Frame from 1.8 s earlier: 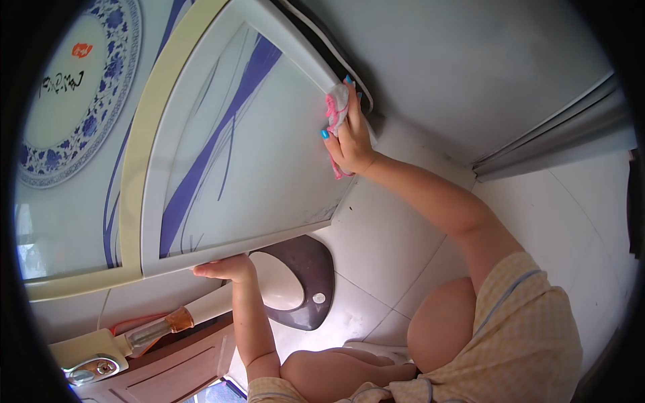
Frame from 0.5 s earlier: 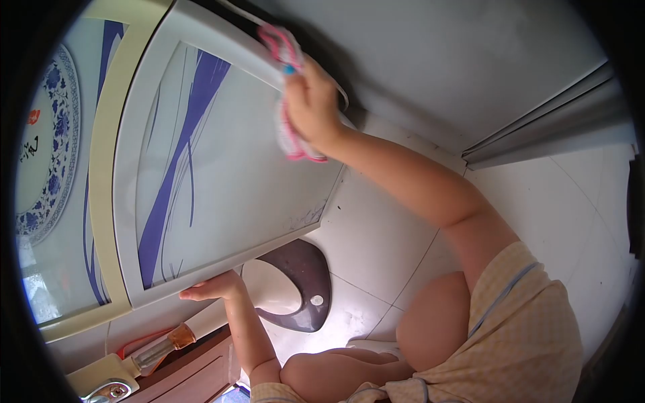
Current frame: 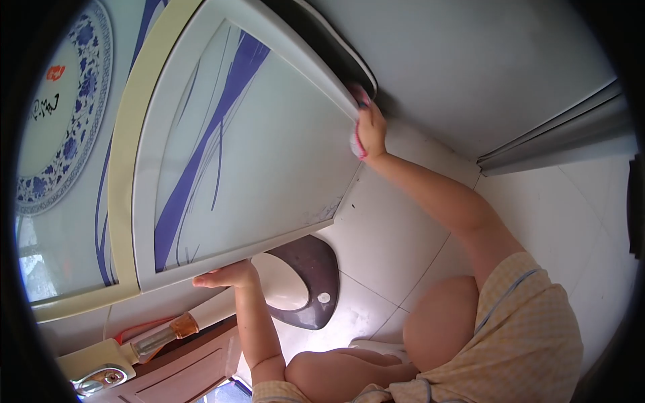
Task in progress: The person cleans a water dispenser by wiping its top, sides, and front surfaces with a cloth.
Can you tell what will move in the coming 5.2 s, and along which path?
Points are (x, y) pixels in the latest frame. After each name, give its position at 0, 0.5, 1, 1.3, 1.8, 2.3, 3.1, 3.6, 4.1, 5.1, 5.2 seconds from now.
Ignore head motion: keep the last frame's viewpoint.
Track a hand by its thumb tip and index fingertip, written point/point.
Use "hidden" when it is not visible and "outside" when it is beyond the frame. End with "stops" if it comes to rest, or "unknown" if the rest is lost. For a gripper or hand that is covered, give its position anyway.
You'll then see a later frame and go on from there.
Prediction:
white cloth with pink trim: (358, 125) (284, 210) (211, 175) (330, 118) (362, 126) (374, 137) (380, 134) (376, 137) (380, 139) (380, 136) (381, 134)
left hand: (188, 281)/(179, 240) (186, 280)/(180, 239) (186, 282)/(183, 238) (188, 282)/(189, 240) (191, 277)/(184, 235) (196, 273)/(179, 237) (194, 282)/(176, 236) (194, 279)/(183, 239) (196, 280)/(186, 236) (191, 278)/(201, 246) (187, 283)/(194, 247)
right hand: (363, 108)/(357, 90) (276, 226)/(258, 220) (207, 184)/(197, 171) (324, 134)/(321, 106) (373, 138)/(371, 113) (389, 153)/(376, 139) (373, 130)/(377, 117) (369, 133)/(374, 125) (373, 132)/(378, 124) (370, 127)/(376, 117) (372, 126)/(378, 117)

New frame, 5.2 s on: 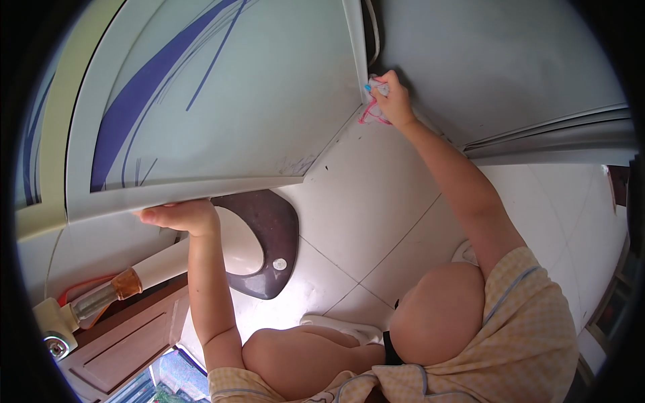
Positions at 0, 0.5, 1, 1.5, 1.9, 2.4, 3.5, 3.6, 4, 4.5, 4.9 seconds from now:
white cloth with pink trim: (377, 98) (378, 104) (369, 108) (366, 106) (370, 114) (274, 13) (200, 93) (233, 114) (268, 138) (282, 150) (243, 120)
left hand: (133, 223)/(148, 177) (142, 216)/(142, 164) (142, 220)/(139, 168) (143, 218)/(150, 169) (145, 216)/(146, 168) (145, 217)/(130, 170) (139, 219)/(130, 170) (138, 217)/(134, 170) (142, 208)/(130, 169) (147, 217)/(134, 172) (143, 216)/(130, 174)
right hand: (370, 88)/(379, 80) (373, 97)/(377, 89) (367, 94)/(375, 88) (367, 94)/(373, 89) (371, 102)/(375, 97) (281, 7)/outside (218, 97)/(201, 98) (247, 116)/(238, 118) (275, 129)/(268, 136) (289, 143)/(288, 150) (260, 120)/(261, 121)

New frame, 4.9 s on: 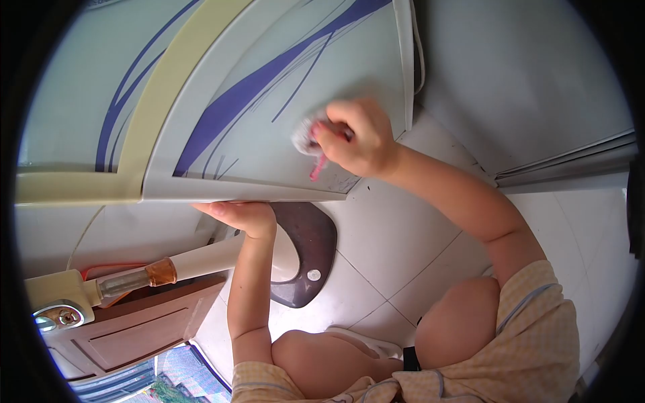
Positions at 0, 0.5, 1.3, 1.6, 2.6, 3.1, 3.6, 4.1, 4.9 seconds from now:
white cloth with pink trim: (311, 137) (310, 123) (344, 166) (374, 112) (236, 164) (334, 186) (304, 186) (330, 183) (327, 202)
left hand: (208, 209)/(194, 169) (205, 207)/(195, 162) (207, 209)/(199, 166) (203, 208)/(215, 178) (208, 211)/(202, 164) (208, 209)/(194, 167) (204, 210)/(206, 171) (195, 208)/(194, 165) (199, 206)/(211, 162)
right hand: (325, 139)/(328, 140) (313, 123)/(318, 124) (341, 170)/(350, 175) (377, 85)/(382, 81) (253, 164)/(249, 155) (335, 186)/(332, 190) (309, 197)/(305, 191) (325, 200)/(323, 198) (327, 200)/(319, 197)

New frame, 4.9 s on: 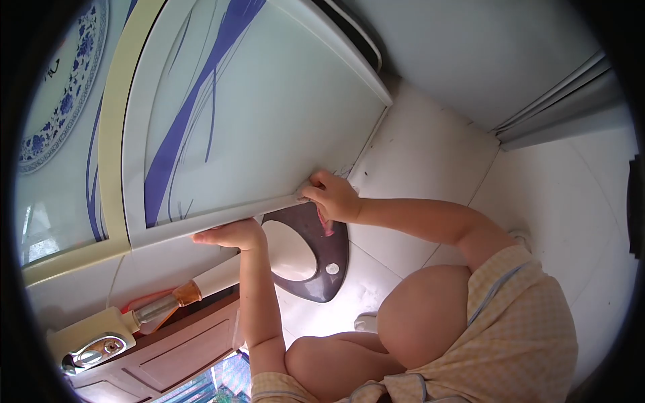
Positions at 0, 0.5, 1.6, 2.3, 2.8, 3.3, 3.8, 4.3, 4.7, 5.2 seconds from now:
white cloth with pink trim: (314, 201) (340, 140) (363, 151) (370, 127) (338, 180) (352, 164) (361, 164) (376, 140) (358, 203) (365, 192)
right hand: (314, 200)/(305, 199) (342, 134)/(348, 122) (353, 153)/(350, 143) (375, 115)/(380, 103) (348, 162)/(352, 153) (370, 141)/(365, 141) (369, 135)/(365, 137) (385, 120)/(380, 122) (350, 183)/(347, 187) (358, 169)/(355, 171)

